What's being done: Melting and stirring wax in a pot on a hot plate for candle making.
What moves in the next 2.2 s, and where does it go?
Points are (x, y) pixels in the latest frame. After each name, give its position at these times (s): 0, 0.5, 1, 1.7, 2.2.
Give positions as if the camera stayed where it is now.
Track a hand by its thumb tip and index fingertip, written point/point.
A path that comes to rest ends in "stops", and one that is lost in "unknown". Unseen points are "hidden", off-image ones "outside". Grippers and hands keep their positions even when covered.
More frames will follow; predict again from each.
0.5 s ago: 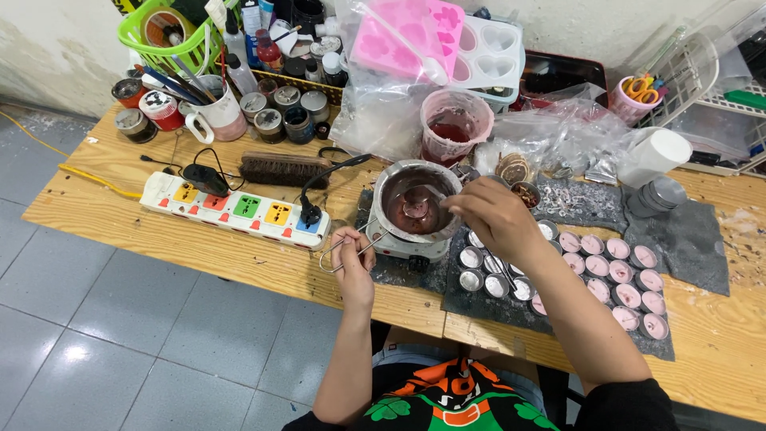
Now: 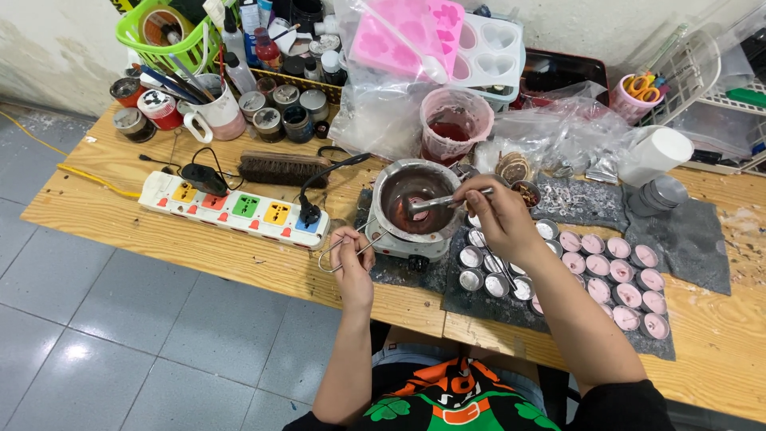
metal spoon: (445, 200) (456, 193) (457, 181) (444, 198) (455, 213)
right hand: (468, 194)/(461, 194) (480, 184)/(474, 186) (492, 179)/(486, 179) (459, 203)/(463, 199) (480, 190)/(476, 198)

